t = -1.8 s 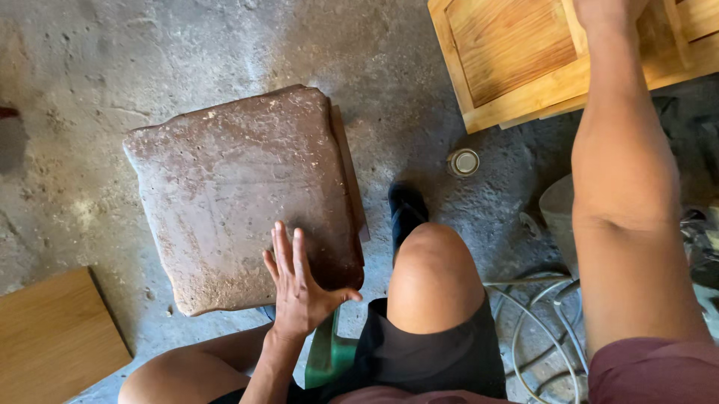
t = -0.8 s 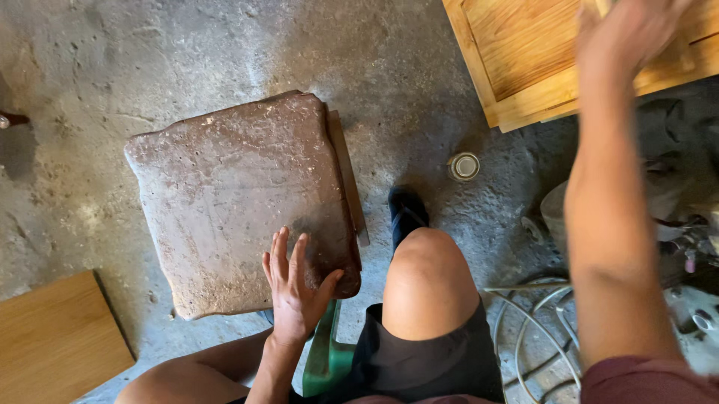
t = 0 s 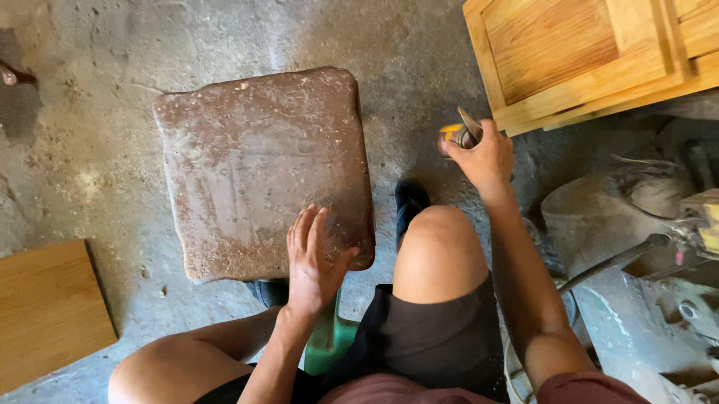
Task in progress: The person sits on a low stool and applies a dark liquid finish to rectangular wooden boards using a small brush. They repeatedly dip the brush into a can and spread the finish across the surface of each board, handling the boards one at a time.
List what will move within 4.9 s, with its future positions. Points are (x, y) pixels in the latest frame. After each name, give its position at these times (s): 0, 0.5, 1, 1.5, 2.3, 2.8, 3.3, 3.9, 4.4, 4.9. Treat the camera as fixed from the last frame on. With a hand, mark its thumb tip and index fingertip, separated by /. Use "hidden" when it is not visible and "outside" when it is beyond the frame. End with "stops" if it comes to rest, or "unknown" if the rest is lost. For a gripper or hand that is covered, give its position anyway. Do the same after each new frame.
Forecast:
small tin can with yellow and maroon label: (457, 138) (465, 144) (481, 101) (484, 90) (300, 265) (252, 290) (217, 332) (216, 323) (348, 305) (350, 341)
round metal can lid: (467, 137) (480, 137) (499, 84) (498, 70) (274, 282) (216, 325) (174, 354) (171, 345) (311, 379) outside
small metal knife: (469, 122) (503, 113) (530, 105) (511, 107) (445, 140) (256, 216) (230, 270) (230, 266) (387, 227) (368, 243)
flat rectangular wooden board: (47, 312) (47, 312) (47, 312) (47, 312) (47, 312) (47, 312) (47, 312) (91, 357) outside (277, 256)
left hand: (355, 249)/(325, 207) (455, 178)/(441, 123) (457, 153)/(447, 93) (459, 147)/(457, 86) (353, 255)/(297, 219) (205, 335)/(176, 322) (90, 369)/(97, 383) (88, 366)/(89, 374) outside (299, 334)/(298, 325)
right hand: (442, 146)/(473, 130) (478, 170)/(495, 135) (524, 131)/(531, 111) (514, 121)/(519, 107) (469, 163)/(463, 153) (289, 260)/(286, 217) (249, 317)/(248, 264) (251, 313)/(244, 266) (360, 269)/(394, 235) (347, 288)/(383, 254)

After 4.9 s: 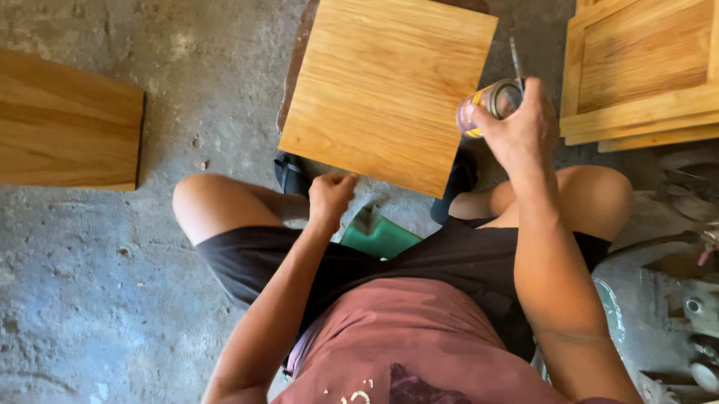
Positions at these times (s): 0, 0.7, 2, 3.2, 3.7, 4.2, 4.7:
small tin can with yellow and maroon label: (490, 109) (381, 136) (373, 115) (373, 115) (373, 115) (373, 115) (389, 144)
round metal can lid: (508, 100) (386, 136) (354, 131) (456, 78) hidden hidden hidden
small metal knife: (517, 64) (451, 97) (408, 97) (478, 59) (452, 88) (426, 116) (402, 143)
left hand: (356, 171)/(348, 172) (389, 165)/(390, 112) (364, 134)/(355, 108) (444, 56)/(447, 54) (624, 135)/(643, 103) (400, 156)/(353, 95) (390, 170)/(377, 124)
right hand: (468, 105)/(514, 85) (463, 121)/(458, 107) (436, 109)/(425, 91) (446, 98)/(458, 92) outside unknown

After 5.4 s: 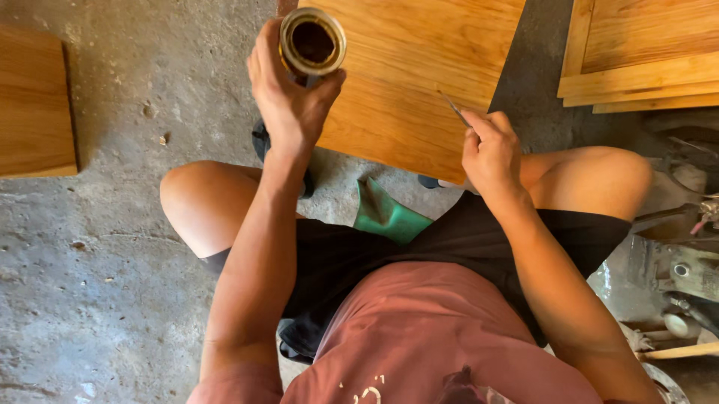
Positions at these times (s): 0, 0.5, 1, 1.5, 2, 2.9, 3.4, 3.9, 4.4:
small tin can with yellow and maroon label: (311, 46) (317, 24) (327, 30) (324, 35) (289, 38) (269, 40) (264, 40) (259, 37) (250, 39)
small metal knife: (456, 110) (436, 96) (430, 97) (423, 98) (402, 83) (366, 77) (368, 69) (372, 41) (345, 42)
left hand: (340, 69)/(284, 9) (345, 48)/outside (353, 55)/(307, 9) (347, 53)/(300, 13) (318, 46)/(266, 18) (299, 44)/(252, 28) (295, 45)/(244, 23) (293, 52)/(240, 22) (285, 53)/(231, 27)
right hand: (471, 129)/(463, 110) (458, 122)/(452, 102) (466, 112)/(454, 93) (445, 118)/(435, 102) (421, 106)/(411, 90) (391, 94)/(380, 76) (393, 88)/(382, 71) (397, 59)/(388, 45) (371, 62)/(357, 46)

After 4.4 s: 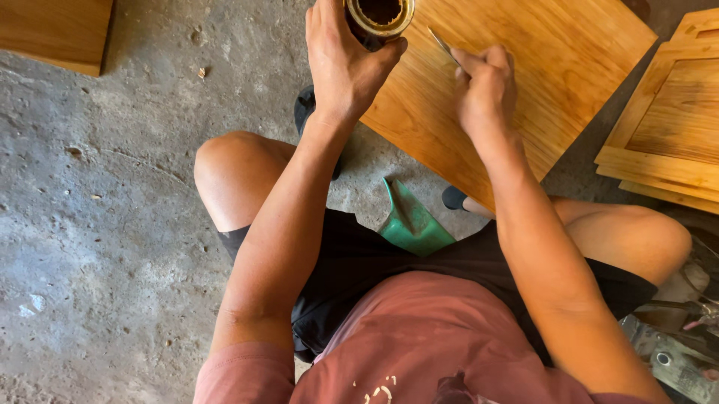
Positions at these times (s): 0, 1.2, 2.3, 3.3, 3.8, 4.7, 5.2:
small tin can with yellow and maroon label: (379, 16) (359, 29) (354, 41) (353, 41) (355, 40) (374, 7) (396, 157)
small metal knife: (443, 45) (426, 38) (441, 18) (437, 17) (428, 33) outside (601, 35)
flat rectangular wooden board: (503, 70) (503, 70) (503, 70) (503, 70) (503, 70) (503, 70) (477, 83)
left hand: (394, 39)/outside (378, 52)/(333, 6) (367, 65)/(324, 20) (366, 66)/(323, 21) (365, 61)/(328, 15) (376, 34)/outside (408, 181)/(383, 142)
right hand: (459, 75)/(454, 54) (450, 60)/(436, 41) (464, 45)/(451, 25) (452, 51)/(435, 34) (462, 33)/(450, 20) (526, 25)/(517, 15) (625, 53)/(620, 52)

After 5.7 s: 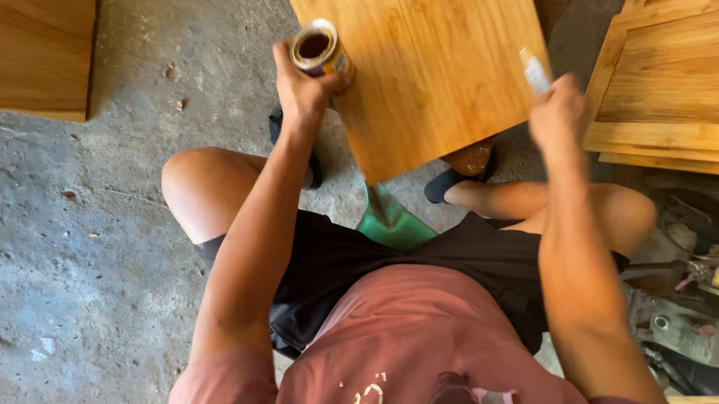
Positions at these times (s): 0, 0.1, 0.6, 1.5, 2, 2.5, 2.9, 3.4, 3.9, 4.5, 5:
small tin can with yellow and maroon label: (321, 54) (319, 36) (409, 129) (313, 37) (321, 32) (322, 35) (331, 41) (334, 40) (333, 40) (324, 32) (295, 26)
small metal knife: (536, 74) (506, 110) (452, 133) outside outside (382, 5) (404, 39) outside outside (398, 32) (365, 99)
flat rectangular wooden board: (425, 58) (421, 59) (392, 53) stops
left hand: (342, 72)/(302, 40) (343, 59)/(299, 21) (398, 150)/(400, 100) (335, 63)/(286, 20) (336, 61)/(296, 16) (332, 61)/(295, 16) (339, 68)/(305, 23) (343, 65)/(310, 23) (341, 65)/(308, 22) (334, 59)/(297, 15) (317, 39)/(265, 7)
right hand: (549, 89)/(549, 90) (519, 124)/(523, 125) (484, 143)/(482, 135) (436, 18)/(424, 5) (431, 1)/outside (414, 9)/(397, 7) (437, 28)/(425, 27) (451, 1)/outside outside outside (403, 110)/(384, 97)

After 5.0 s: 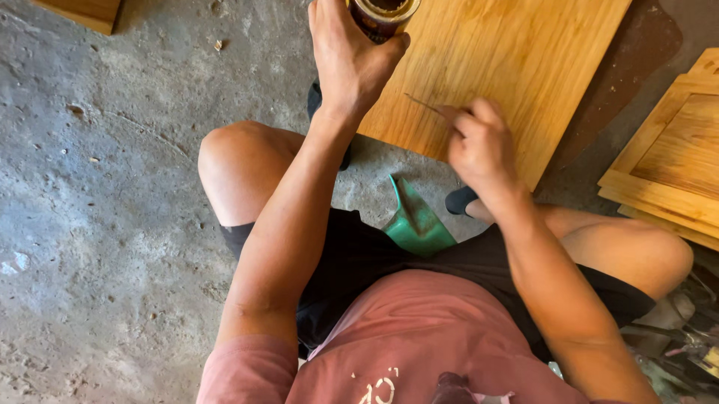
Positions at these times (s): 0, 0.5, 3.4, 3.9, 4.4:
small tin can with yellow and maroon label: (382, 13) hidden hidden hidden (459, 58)
small metal knife: (426, 104) (430, 94) (470, 127) (461, 140) hidden
right hand: (463, 126)/(448, 108) (449, 114)/(434, 95) (500, 150)/(484, 132) (489, 168)/(475, 148) (503, 149)/(495, 141)

